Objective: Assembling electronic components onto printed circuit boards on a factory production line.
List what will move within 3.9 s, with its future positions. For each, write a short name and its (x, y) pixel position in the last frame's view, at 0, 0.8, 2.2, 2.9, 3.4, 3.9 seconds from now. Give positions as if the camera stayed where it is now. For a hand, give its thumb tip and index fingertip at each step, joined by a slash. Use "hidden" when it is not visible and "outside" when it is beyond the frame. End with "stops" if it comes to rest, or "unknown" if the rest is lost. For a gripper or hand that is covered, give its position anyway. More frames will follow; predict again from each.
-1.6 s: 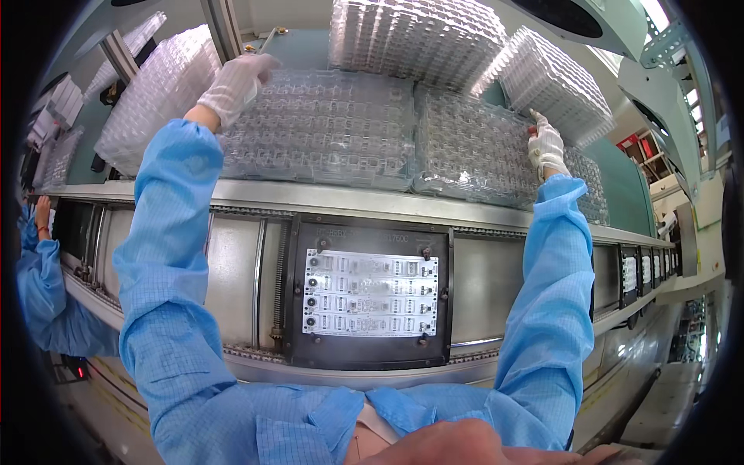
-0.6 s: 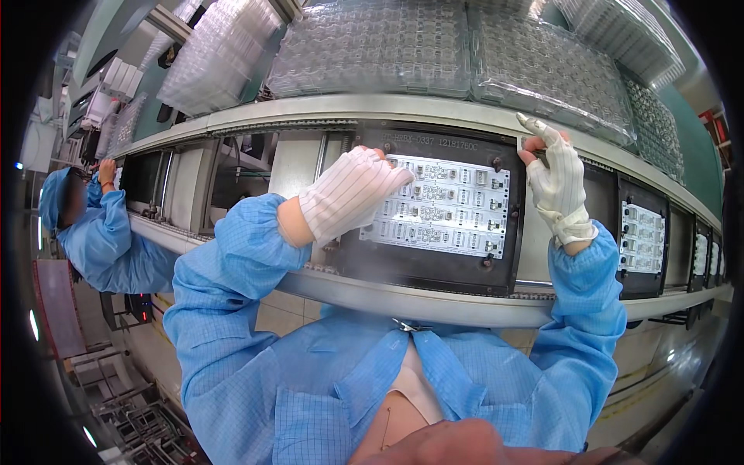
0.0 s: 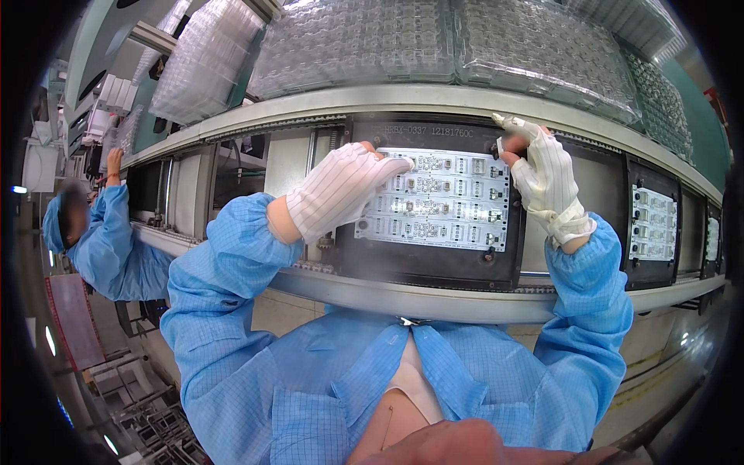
left hand: (379, 182)/(405, 166) (377, 186)/(398, 174) (365, 110)/(378, 98) (262, 21)/(271, 12) (265, 25)/(282, 8) (269, 21)/(281, 7)
right hand: (510, 157)/(505, 119) (496, 200)/(466, 157) (497, 207)/(475, 181) (617, 57)/(609, 30) (607, 57)/(601, 27) (544, 156)/(560, 139)

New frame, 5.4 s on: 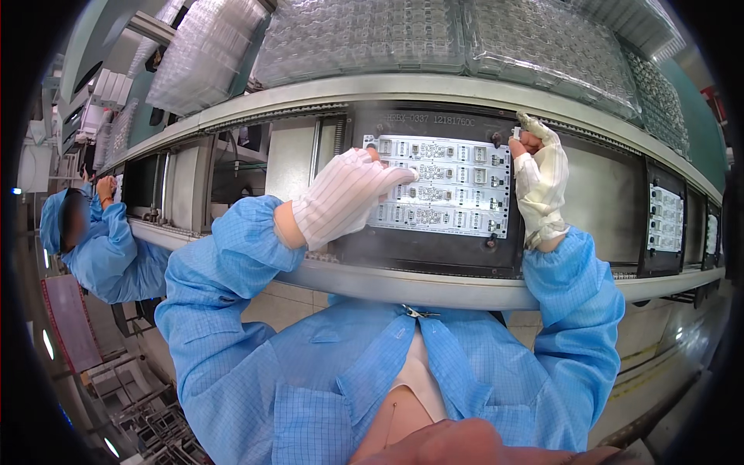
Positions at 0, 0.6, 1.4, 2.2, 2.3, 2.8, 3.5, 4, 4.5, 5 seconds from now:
left hand: (377, 193)/(408, 176) (379, 196)/(407, 179) (387, 201)/(414, 188) outside outside (394, 210)/(413, 192) (382, 214)/(409, 197) (375, 214)/(400, 193) (382, 219)/(402, 198) (377, 171)/(388, 157)
right hand: (513, 143)/(521, 119) (500, 208)/(474, 167) (494, 215)/(473, 188) (613, 46)/(603, 22) (607, 42)/(592, 19) (594, 47)/(582, 15) (520, 136)/(527, 118) (511, 137)/(518, 120) (517, 191)/(509, 153) (506, 230)/(480, 200)

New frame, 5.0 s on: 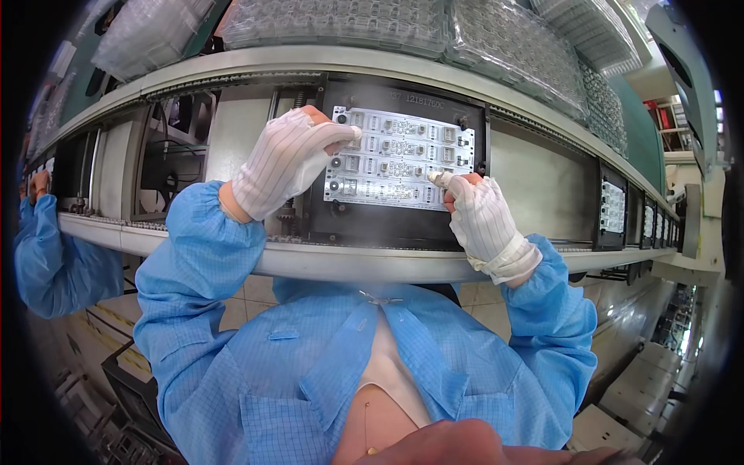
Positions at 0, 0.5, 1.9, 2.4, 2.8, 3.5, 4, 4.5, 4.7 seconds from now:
left hand: (334, 146)/(349, 131) (332, 161)/(348, 144) (367, 127)/(391, 115) (389, 135)/(419, 127) (388, 135)/(413, 129) (499, 171)/(516, 124) (396, 178)/(413, 157) (396, 192)/(415, 178) (395, 198)/(418, 183)
right hand: (455, 209)/(434, 179) (456, 206)/(432, 176) (600, 128)/(608, 112) (604, 121)/(602, 113) (596, 118)/(597, 114) (517, 156)/(505, 145) (477, 148)/(464, 139) (484, 148)/(470, 127) (480, 150)/(467, 135)

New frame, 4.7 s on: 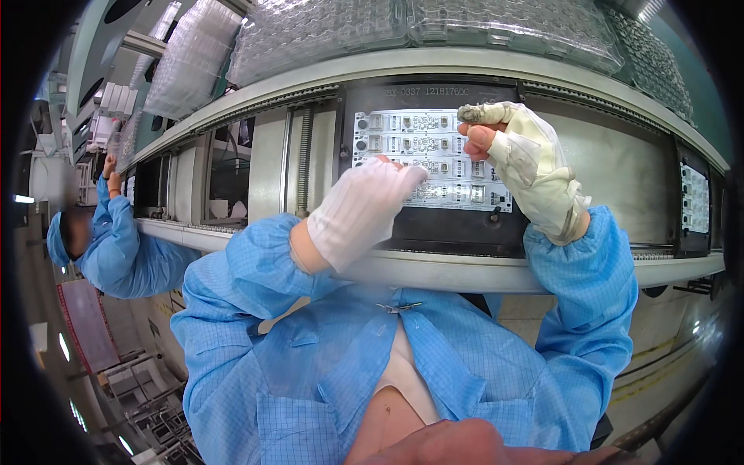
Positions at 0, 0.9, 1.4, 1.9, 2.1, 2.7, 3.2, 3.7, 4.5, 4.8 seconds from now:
left hand: (401, 196)/(422, 177) (394, 195)/(397, 188) (393, 189)/(404, 178) (370, 151)/(379, 132) (383, 170)/(396, 153) (389, 188)/(402, 168) (384, 180)/(392, 166) (384, 186)/(391, 170) (379, 185)/(392, 171) (374, 218)/(383, 213)
right hand: (475, 126)/(469, 113) (463, 128)/(452, 111) (471, 174)/(465, 159) (493, 192)/(470, 167) (482, 187)/(475, 172) (493, 189)/(493, 176) (504, 190)/(485, 160) (506, 194)/(477, 165) (507, 199)/(497, 189) (520, 195)/(507, 174)

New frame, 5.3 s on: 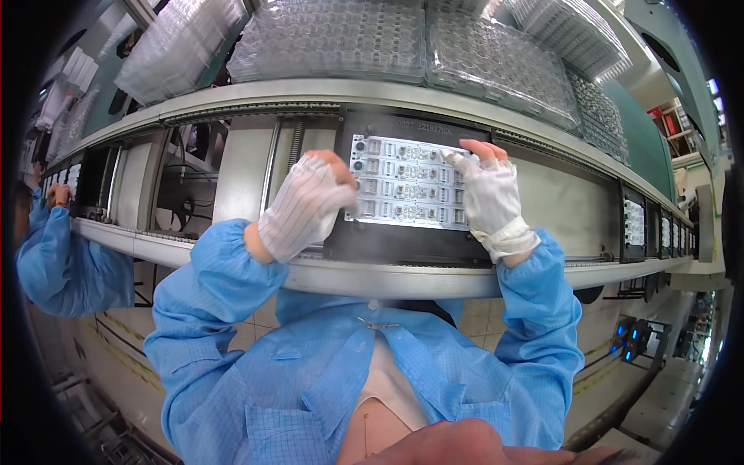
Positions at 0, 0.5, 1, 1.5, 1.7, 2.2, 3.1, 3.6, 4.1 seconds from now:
black carrier pallet with white circuit board panel: (413, 183) (413, 183) (413, 183) (413, 183) (413, 183) (413, 183) (413, 183) (421, 175) (451, 177)
left hand: (340, 207)/(348, 207) (372, 162)/(400, 149) (373, 177)/(402, 169) (376, 199)/(405, 192) (374, 195)/(404, 186) (386, 213)/(406, 204) (356, 158)/(372, 149) (344, 155)/(358, 138) (366, 173)/(384, 150)
right hand: (472, 179)/(451, 154) (459, 177)/(443, 153) (470, 199)/(451, 173) (474, 214)/(453, 188) (469, 217)/(446, 193) (470, 234)/(448, 209) (465, 122)/(431, 96) (472, 154)/(449, 117) (432, 149)/(394, 115)

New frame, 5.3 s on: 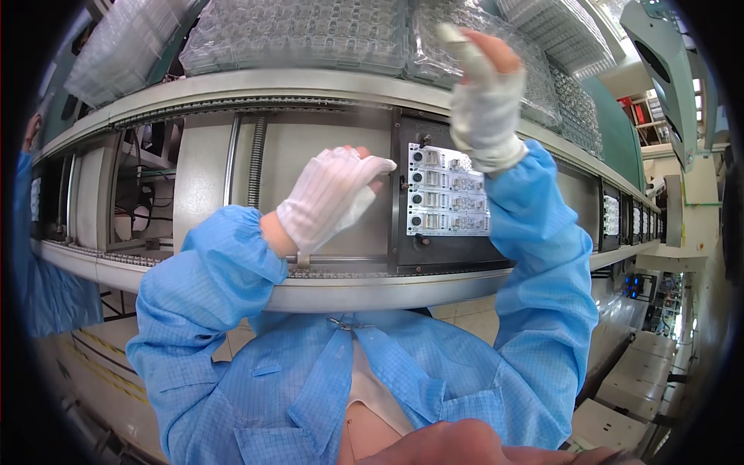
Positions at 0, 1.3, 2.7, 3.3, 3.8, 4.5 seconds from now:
black carrier pallet with white circuit board panel: (453, 192) (470, 195) (566, 198) stops
black carrier pallet with white circuit board panel: hidden hidden (29, 207) (49, 200) (117, 198) (273, 170)
left hand: (375, 189)/(381, 170) (391, 207)/(425, 166) (53, 211)/(53, 215) (86, 220)/(84, 221) (191, 259)/(183, 241) (267, 157)/(296, 135)
right hand: (460, 76)/(432, 40) (499, 215)/(502, 186) (496, 221)/(493, 211) (419, 200)/(407, 188) (481, 66)/(476, 45) (512, 37)/(515, 16)

